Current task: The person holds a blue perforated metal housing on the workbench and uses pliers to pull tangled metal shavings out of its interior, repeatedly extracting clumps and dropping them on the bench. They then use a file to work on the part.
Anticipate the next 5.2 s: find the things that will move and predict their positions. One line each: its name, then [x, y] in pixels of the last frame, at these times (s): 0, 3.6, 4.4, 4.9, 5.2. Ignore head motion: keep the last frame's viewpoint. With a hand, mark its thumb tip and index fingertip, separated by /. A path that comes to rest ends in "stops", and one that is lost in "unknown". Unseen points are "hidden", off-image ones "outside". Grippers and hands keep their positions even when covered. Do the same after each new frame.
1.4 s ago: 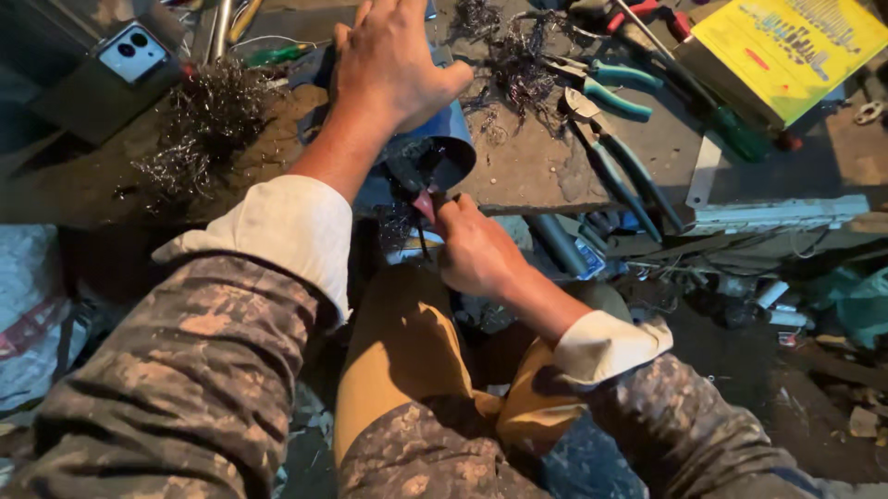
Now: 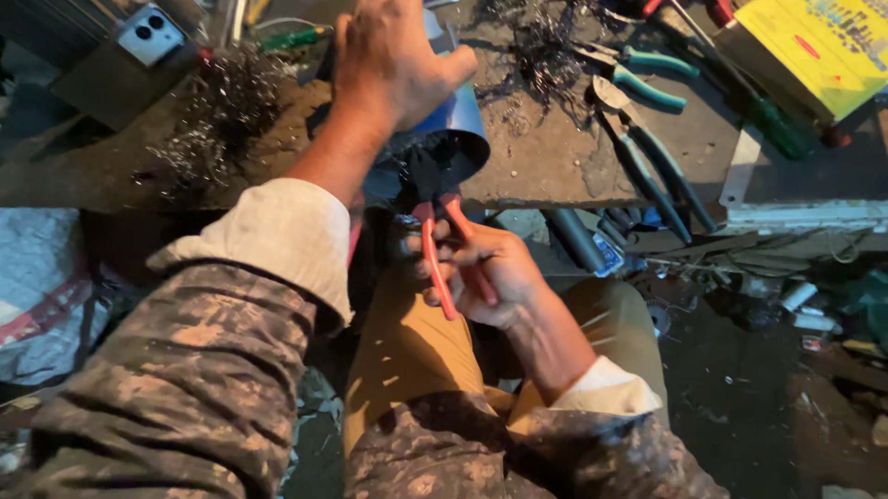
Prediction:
red-handled pliers: [440, 219] hidden [422, 273] [438, 270] [436, 225]
blue cylindrical metal housing: [430, 108] hidden [423, 112] [408, 111] [409, 110]

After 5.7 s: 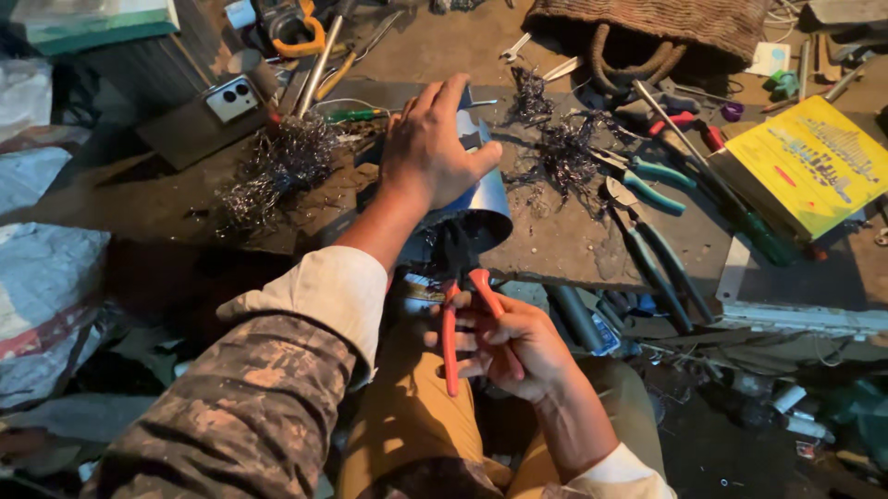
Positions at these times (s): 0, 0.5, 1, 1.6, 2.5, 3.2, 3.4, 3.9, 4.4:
red-handled pliers: [466, 294] [493, 267] [479, 267] [453, 310] [465, 289] [449, 305] [477, 324] [472, 290] [483, 277]
right hand: [490, 338]/[450, 297] [507, 314]/[504, 307] [497, 311]/[490, 299] [461, 363]/[439, 315] [478, 334]/[459, 294] [464, 359]/[433, 304] [516, 380]/[463, 327] [516, 335]/[459, 284] [522, 303]/[471, 279]

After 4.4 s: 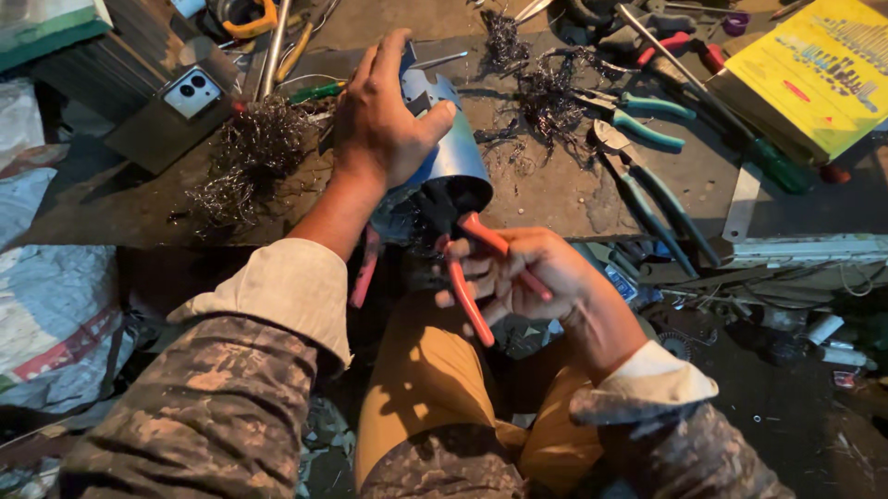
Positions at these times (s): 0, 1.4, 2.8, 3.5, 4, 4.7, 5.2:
red-handled pliers: [462, 243] [456, 260] [421, 257] [458, 296] [468, 250] [452, 260] [439, 257]
left hand: [445, 104]/[403, 28] [447, 103]/[406, 29] [428, 99]/[391, 22] [444, 97]/[406, 22] [451, 100]/[408, 26] [451, 93]/[410, 42] [439, 94]/[399, 16]
right hand: [505, 265]/[451, 246] [490, 305]/[439, 263] [418, 298]/[428, 256] [472, 355]/[441, 312] [494, 280]/[452, 252] [451, 300]/[438, 267] [436, 297]/[438, 282]

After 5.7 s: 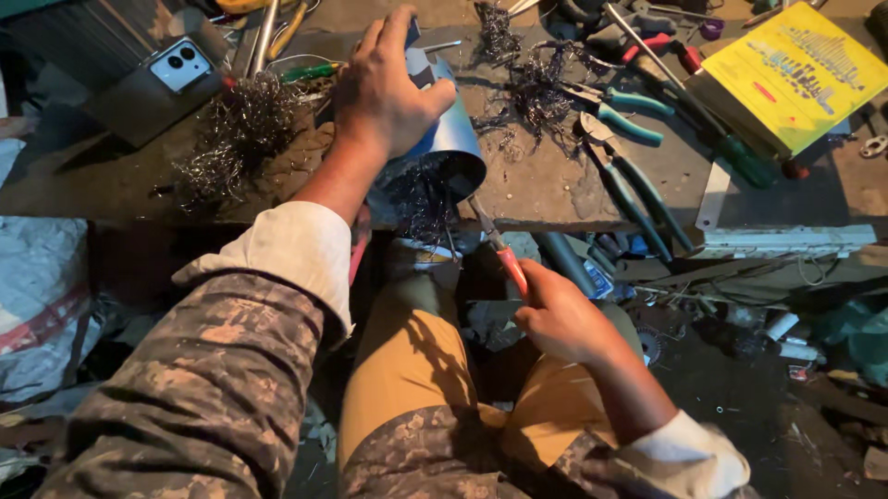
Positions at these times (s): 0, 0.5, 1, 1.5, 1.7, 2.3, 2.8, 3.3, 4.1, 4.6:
red-handled pliers: [506, 258] [487, 260] [445, 276] [479, 261] [461, 202] [434, 238] [467, 228] [478, 227] [448, 238] [434, 241]
left hand: [442, 84]/[409, 11] [448, 85]/[414, 8] [464, 81]/[430, 14] [439, 84]/[408, 9] [442, 87]/[409, 9] [440, 82]/[410, 17] [441, 82]/[406, 18] [450, 78]/[414, 9] [446, 84]/[412, 24] [449, 85]/[417, 24]
right hand: [521, 317]/[504, 281] [518, 306]/[505, 275] [469, 329]/[440, 294] [502, 315]/[475, 286] [470, 246]/[456, 231] [463, 291]/[451, 229] [478, 282]/[479, 218] [499, 266]/[501, 221] [472, 259]/[451, 242] [445, 286]/[440, 268]

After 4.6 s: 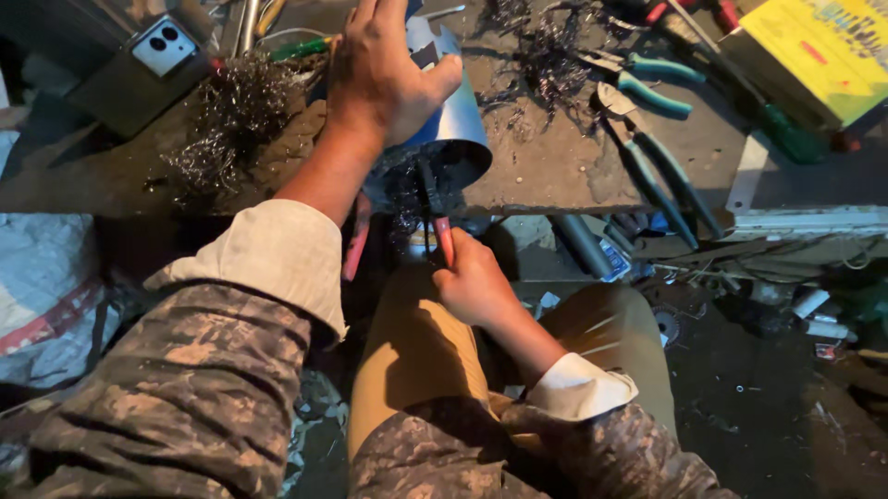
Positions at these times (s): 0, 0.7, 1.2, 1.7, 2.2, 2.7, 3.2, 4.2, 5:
red-handled pliers: [440, 229] [439, 231] [434, 224] [456, 253] [431, 216] [424, 217] [417, 220] [451, 227] [422, 229]
left hand: [449, 58]/outside [448, 58]/outside [440, 57]/outside [439, 60]/outside [432, 62]/outside [434, 61]/outside [438, 59]/outside [438, 62]/[405, 7] unknown
right hand: [453, 276]/[447, 256] [439, 255]/[417, 222] [429, 270]/[418, 234] [490, 306]/[439, 256] [472, 255]/[418, 220] [428, 243]/[412, 212] [414, 268]/[422, 209] [497, 255]/[445, 233] [424, 267]/[428, 255]

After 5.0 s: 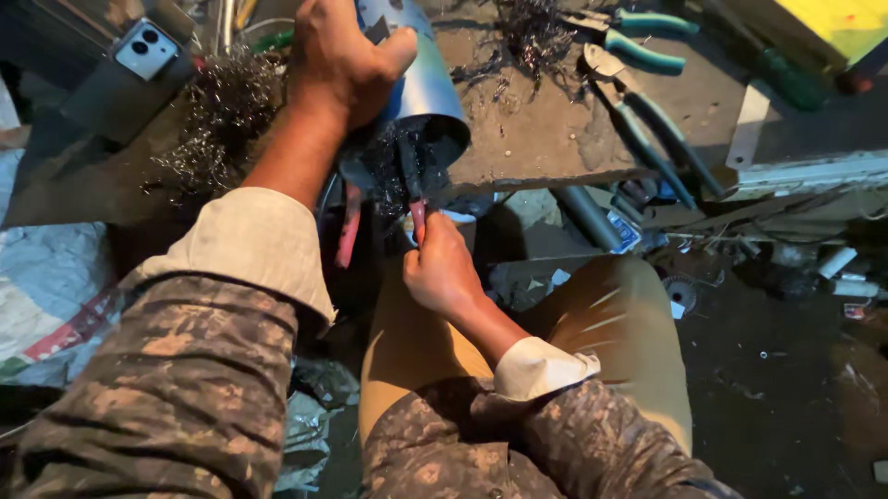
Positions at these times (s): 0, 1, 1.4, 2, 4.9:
red-handled pliers: [418, 211] [446, 226] [418, 183] [403, 199] [450, 254]
right hand: [422, 248]/[426, 235] [479, 259]/[423, 223] [459, 205]/[414, 175] [402, 233]/[407, 203] [470, 293]/[439, 258]

